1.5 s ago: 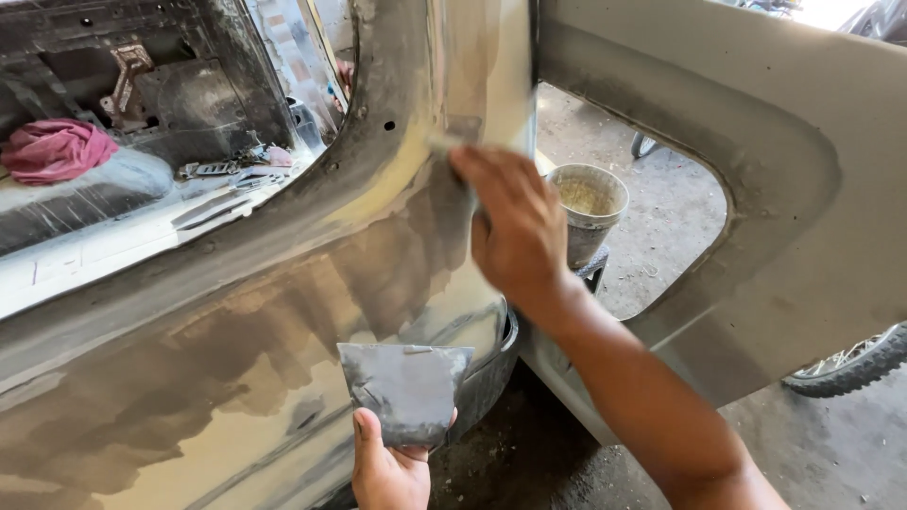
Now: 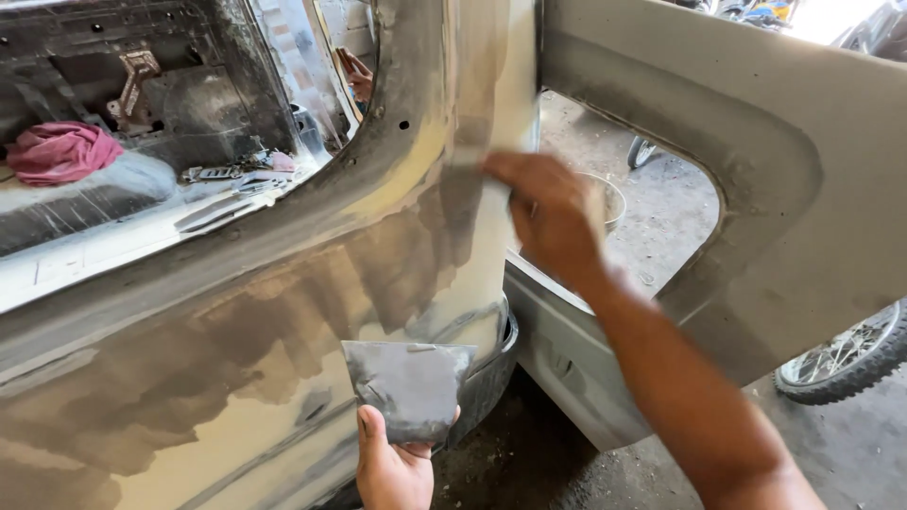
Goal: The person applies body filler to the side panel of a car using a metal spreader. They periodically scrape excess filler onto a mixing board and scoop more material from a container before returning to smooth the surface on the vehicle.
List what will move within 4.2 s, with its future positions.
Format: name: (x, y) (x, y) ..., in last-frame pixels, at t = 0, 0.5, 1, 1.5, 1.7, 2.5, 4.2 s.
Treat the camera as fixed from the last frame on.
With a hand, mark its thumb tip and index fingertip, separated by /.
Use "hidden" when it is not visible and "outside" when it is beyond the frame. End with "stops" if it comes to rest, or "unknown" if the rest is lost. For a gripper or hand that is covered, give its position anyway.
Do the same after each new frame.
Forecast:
wide metal mixing plate with gray filler: (408, 388) (403, 390) (400, 385) (414, 383) (419, 368) (450, 374) (449, 406)
thin metal filler spreader: (478, 162) hidden hidden hidden (472, 104) (482, 352) hidden
left hand: (359, 406)/(386, 370) (350, 408)/(381, 369) (348, 404)/(380, 365) (363, 404)/(386, 365) (376, 391)/(393, 356) (458, 403)/(444, 359) (422, 430)/(416, 395)

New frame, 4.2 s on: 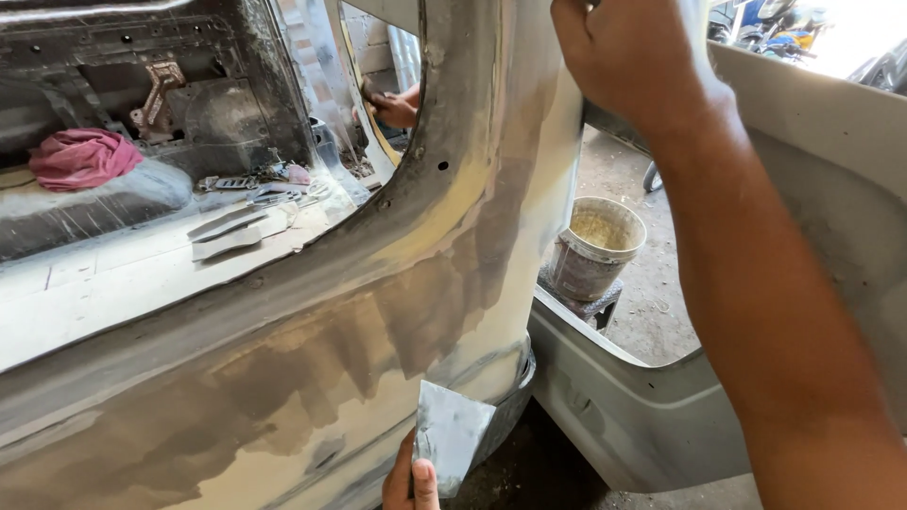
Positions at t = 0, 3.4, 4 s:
wide metal mixing plate with gray filler: (449, 433) (424, 425) (433, 418)
thin metal filler spreader: hidden (553, 15) (563, 81)
left hand: (420, 459)/(415, 420) (387, 480)/(381, 448) (396, 438)/(391, 408)
right hand: (566, 4)/(569, 16) (546, 15)/(552, 27) (576, 111)/(556, 61)

